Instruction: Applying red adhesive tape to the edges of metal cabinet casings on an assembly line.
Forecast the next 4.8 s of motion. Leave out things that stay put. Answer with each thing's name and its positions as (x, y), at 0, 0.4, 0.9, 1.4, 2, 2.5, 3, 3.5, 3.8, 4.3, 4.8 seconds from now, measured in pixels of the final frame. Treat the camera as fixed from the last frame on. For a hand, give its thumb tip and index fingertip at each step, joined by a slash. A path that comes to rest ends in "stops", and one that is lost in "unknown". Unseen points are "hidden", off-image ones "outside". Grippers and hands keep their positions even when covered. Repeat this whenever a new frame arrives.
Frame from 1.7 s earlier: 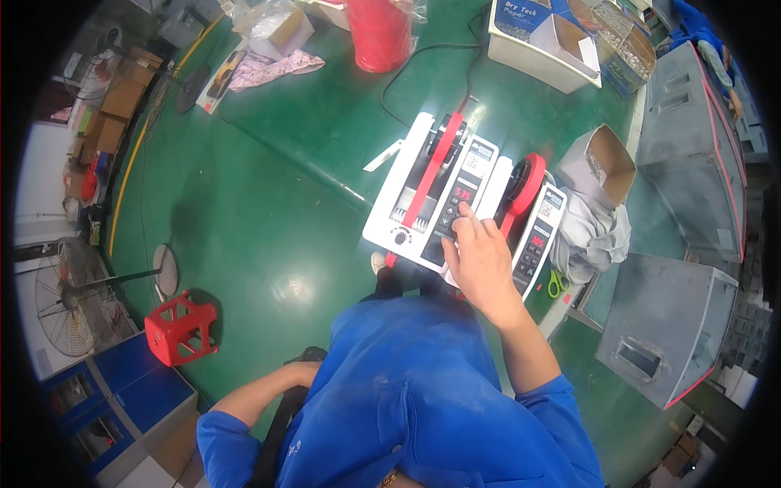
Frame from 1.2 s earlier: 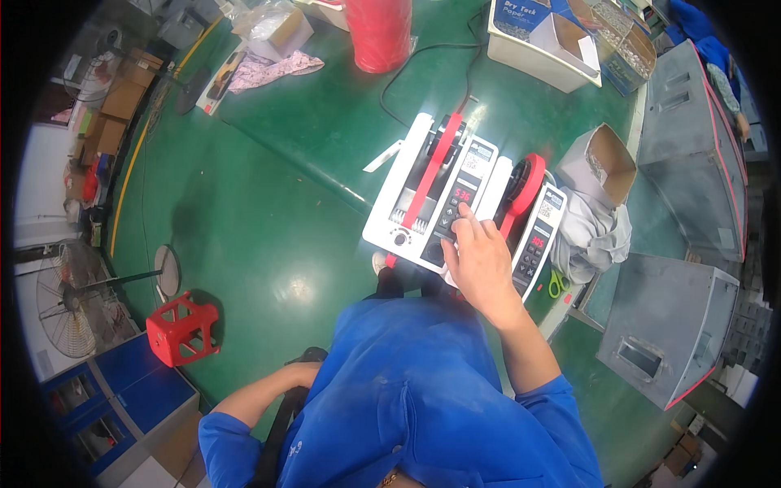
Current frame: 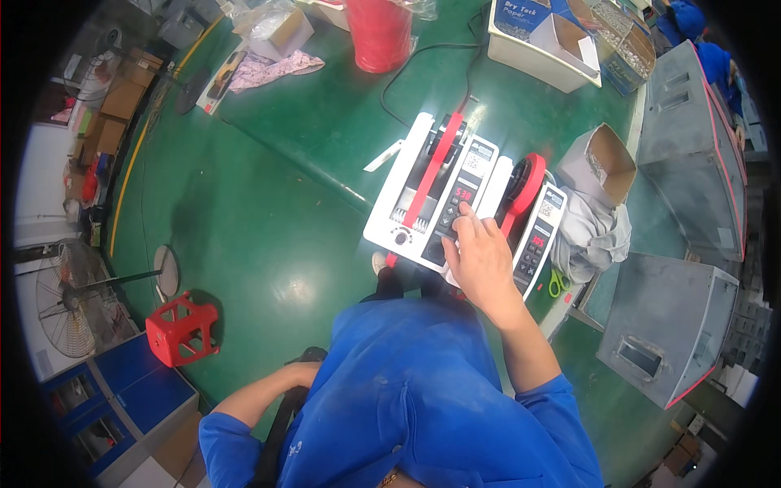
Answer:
grey metal cabinet casing: (666, 328) (666, 328) (666, 328) (666, 328) (666, 328) (666, 328) (666, 328) (666, 328) (666, 328) (666, 328) (667, 294)
strip of red adhesive tape: (390, 260) (390, 260) (390, 260) (390, 260) (390, 260) (383, 241) (452, 376) (609, 441) (641, 404) (659, 374) (664, 269)
left hand: (338, 392)/(343, 378) (338, 391)/(341, 380) (338, 391)/(340, 380) (348, 402)/(353, 388) (370, 265)/(363, 247) (377, 237)/(374, 229) (430, 374)/(426, 367) (619, 400)/(630, 384) (642, 366)/(645, 361) (656, 330)/(664, 321) (674, 221)/(679, 210)
right hand: (449, 244)/(461, 229) (450, 244)/(461, 230) (451, 244)/(461, 229) (457, 270)/(464, 256) (456, 359)/(460, 356) (450, 412)/(458, 409) (524, 411)/(533, 408) (634, 409)/(645, 407) (666, 400)/(683, 394) (690, 378)/(703, 369) (628, 359)/(632, 355)

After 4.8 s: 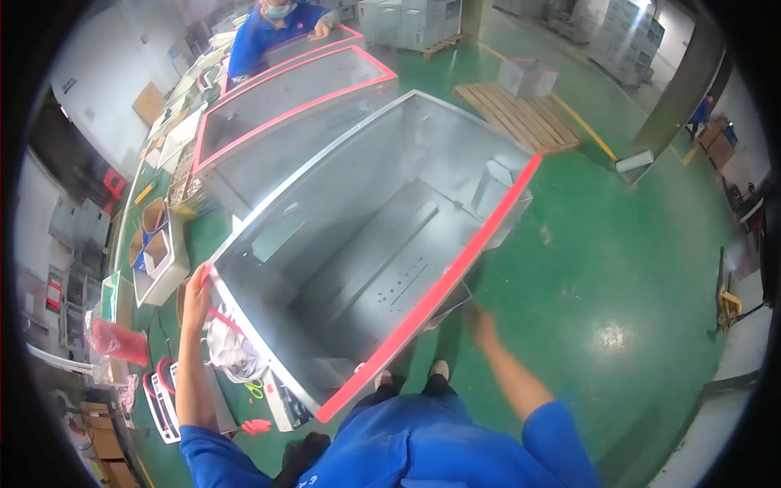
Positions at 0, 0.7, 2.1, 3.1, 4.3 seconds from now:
grey metal cabinet casing: (372, 250) (404, 284) (475, 257) (475, 269) (404, 234)
strip of red adhesive tape: (225, 320) (226, 397) (276, 305) (322, 283) (364, 425)
left hand: (208, 282)/(211, 263) (229, 388)/(238, 368) (337, 327)/(350, 313) (363, 274)/(352, 257) (340, 388)/(342, 381)
right hand: (463, 315)/(467, 305) (378, 384)/(383, 380) (464, 383)/(483, 373) (472, 391)/(486, 385) (566, 228)/(554, 225)

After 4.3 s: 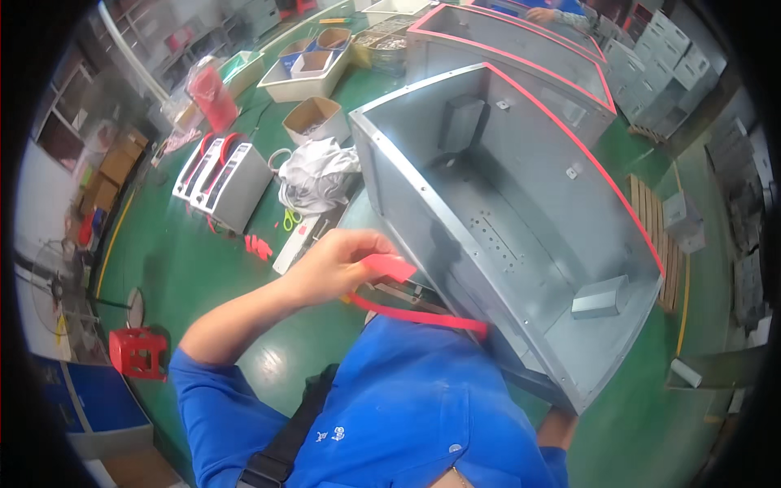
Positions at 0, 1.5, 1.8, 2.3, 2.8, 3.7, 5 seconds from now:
strip of red adhesive tape: (388, 312) (491, 260) (498, 263) (493, 271) (495, 274) (494, 275) (491, 267)
left hand: (393, 267)/(398, 265) (343, 112)/(341, 113) (351, 105)/(349, 106) (354, 99)/(349, 102) (356, 97)/(348, 103) stops
right hand: (620, 349)/(614, 338) (598, 394)/(600, 396) (594, 394)/(595, 398) (588, 399)/(587, 402) (584, 397)/(581, 400) (584, 400)/(582, 402) (585, 402)/(587, 403)

